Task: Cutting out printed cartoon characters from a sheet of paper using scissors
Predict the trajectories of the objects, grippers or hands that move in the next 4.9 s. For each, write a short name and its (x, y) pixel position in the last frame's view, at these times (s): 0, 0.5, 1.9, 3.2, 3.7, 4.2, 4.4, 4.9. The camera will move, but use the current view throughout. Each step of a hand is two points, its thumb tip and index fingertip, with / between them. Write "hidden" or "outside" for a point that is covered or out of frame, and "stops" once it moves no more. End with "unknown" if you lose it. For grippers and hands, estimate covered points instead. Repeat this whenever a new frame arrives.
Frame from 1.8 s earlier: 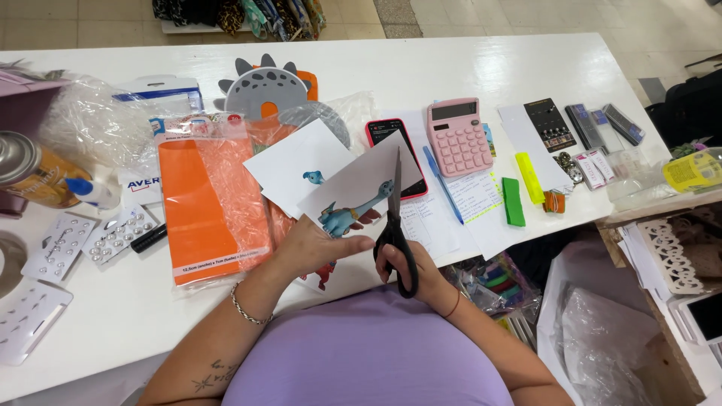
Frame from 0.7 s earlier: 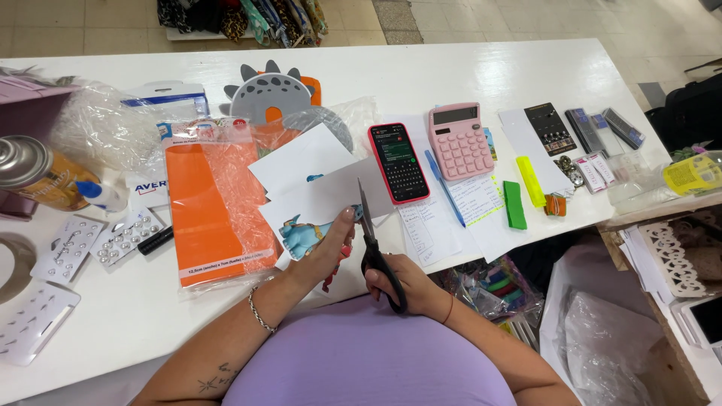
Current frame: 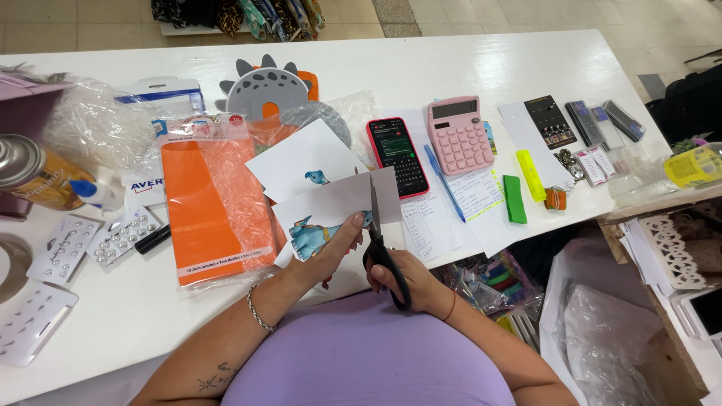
black-handled scissors: (377, 239) (378, 241) (377, 232) (372, 220) (377, 236) stops
paper with blue long-necked dinosaur print: (336, 211) (338, 210) (345, 184) (339, 181) (335, 183) (339, 183) (338, 183) (349, 176)
left hand: (368, 214)/(357, 248) (364, 214)/(358, 246) (352, 203)/(360, 226) (351, 207)/(354, 238) (353, 208)/(353, 231) (353, 212)/(352, 238) (350, 211)/(350, 235) (347, 207)/(348, 225)
right hand: (367, 262)/(374, 287) (371, 265)/(385, 283) (371, 260)/(388, 280) (370, 231)/(380, 270) (373, 259)/(377, 278) (379, 263)/(384, 282) stops

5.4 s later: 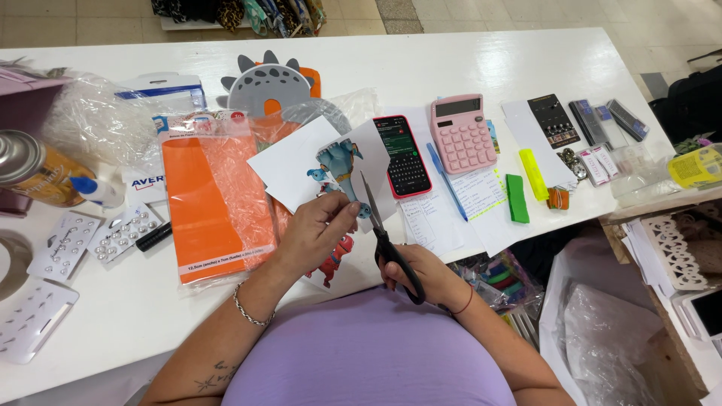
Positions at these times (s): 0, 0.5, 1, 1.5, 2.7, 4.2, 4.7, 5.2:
black-handled scissors: (381, 235) (380, 235) (380, 234) (379, 238) (379, 238) (382, 239) (383, 238) (383, 251)
paper with blue long-necked dinosaur print: (355, 171) (356, 172) (361, 166) (370, 173) (388, 183) (392, 189) (391, 193) (371, 207)
left hand: (354, 204)/(357, 219) (353, 205)/(355, 219) (346, 199)/(352, 212) (351, 200)/(353, 211) (353, 212)/(355, 219) (365, 218)/(365, 230) (347, 205)/(351, 203) (347, 194)/(359, 192)
right hand: (379, 261)/(386, 279) (378, 261)/(388, 279) (379, 262)/(394, 281) (374, 260)/(388, 278) (379, 263)/(392, 280) (378, 263)/(389, 279) (378, 264)/(395, 270) (381, 275)/(406, 276)

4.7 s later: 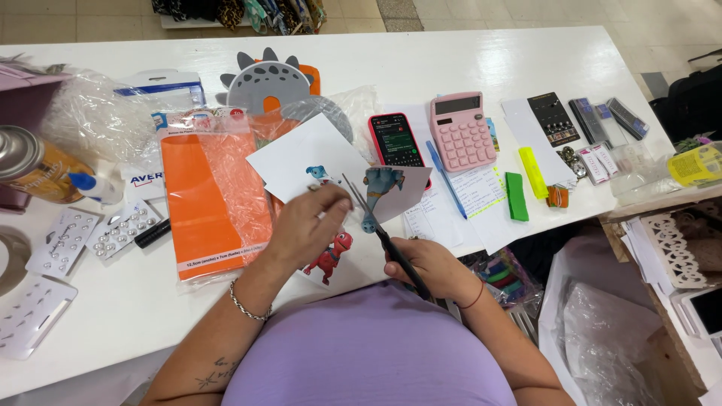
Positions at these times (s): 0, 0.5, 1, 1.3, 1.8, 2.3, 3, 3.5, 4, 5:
paper with blue long-necked dinosaur print: (390, 191) (370, 204) (364, 189) (372, 182) (378, 181) (375, 183) stops
left hand: (346, 202)/(350, 200) (346, 191)/(359, 189) (339, 186)/(345, 173) (357, 201)/(356, 200) (363, 213)/(363, 211) (361, 217)/(361, 220) (364, 211)/(363, 213) (355, 203)/(353, 199) (354, 200)/(354, 201) (356, 205)/(357, 207)
right hand: (377, 261)/(395, 268) (381, 272)/(406, 274) (383, 265)/(400, 280) (378, 255)/(393, 275) (379, 255)/(393, 273) (379, 258)/(392, 276) (374, 252)/(378, 275) (374, 252)/(389, 272) stops

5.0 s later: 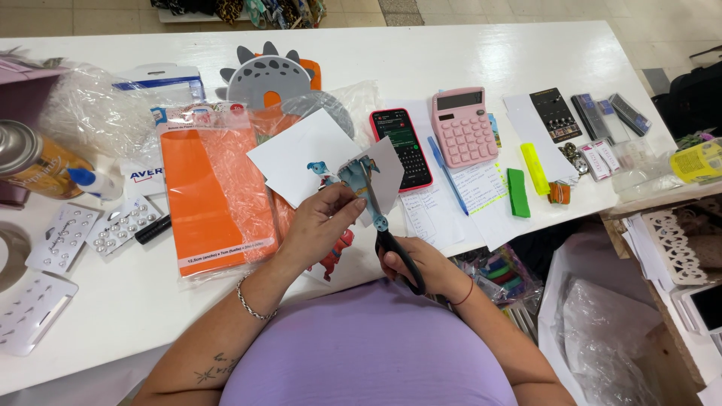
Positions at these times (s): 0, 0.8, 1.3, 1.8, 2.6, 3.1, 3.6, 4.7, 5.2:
paper with blue long-necked dinosaur print: (371, 178) (372, 185) (374, 186) (369, 191) stops
left hand: (357, 201)/(358, 204) (352, 200)/(353, 207) (356, 202)/(355, 212) (353, 195)/(352, 210) (355, 196)/(352, 212) (357, 199)/(351, 217) (360, 198)/(353, 218) (359, 196)/(357, 218) (358, 200)/(352, 220)

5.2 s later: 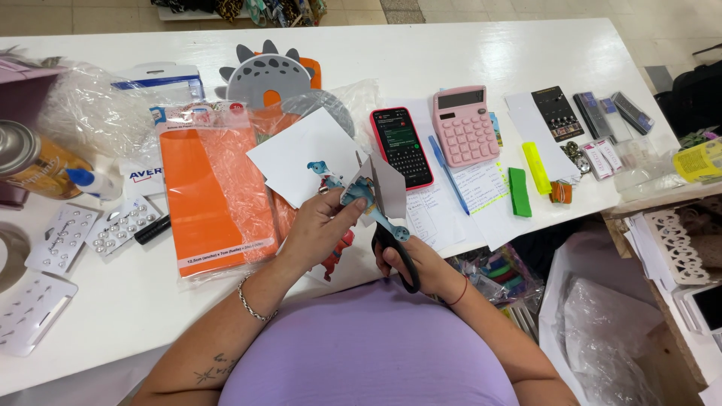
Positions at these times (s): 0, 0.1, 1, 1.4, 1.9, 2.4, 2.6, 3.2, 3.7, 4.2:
paper with blue long-necked dinosaur print: (376, 193) (376, 195) (374, 197) (374, 199) (371, 203) (372, 202) (376, 201) (376, 200) (379, 204) (377, 209)
right hand: (379, 244)/(380, 268) (379, 243)/(383, 269) (384, 249)/(377, 277) (386, 250)/(385, 276) (383, 258)/(394, 276) (380, 257)/(392, 276) (378, 253)/(387, 277) (379, 253)/(390, 277) (375, 254)/(388, 278) (378, 258)/(396, 278)

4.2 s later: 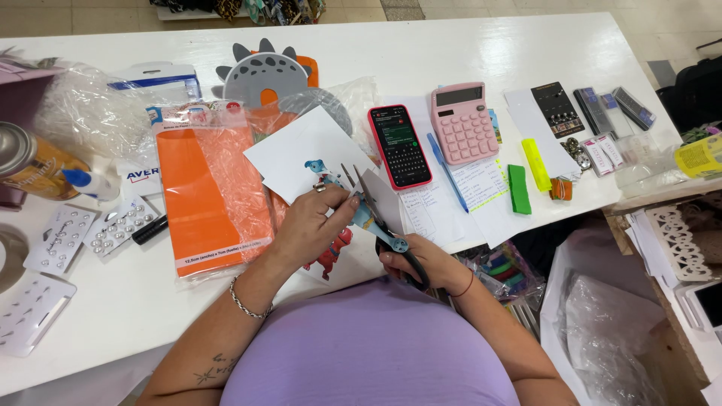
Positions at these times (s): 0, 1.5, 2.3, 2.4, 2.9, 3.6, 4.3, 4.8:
paper with blue long-necked dinosaur print: (375, 208) (378, 206) (383, 199) (378, 198) (380, 196) (378, 190) (378, 188) (360, 202)
left hand: (354, 198)/(354, 211) (354, 200)/(354, 211) (366, 216)/(360, 228) (369, 223)/(366, 236) (356, 198)/(350, 223) (359, 199)/(357, 222) (348, 199)/(350, 213) (342, 189)/(337, 191)
right hand: (376, 256)/(394, 276) (375, 255)/(394, 275) (377, 257)/(379, 275) (375, 258)/(381, 277) (380, 256)/(388, 278) (378, 249)/(388, 271) (377, 251)/(395, 276) (367, 252)/(387, 274)

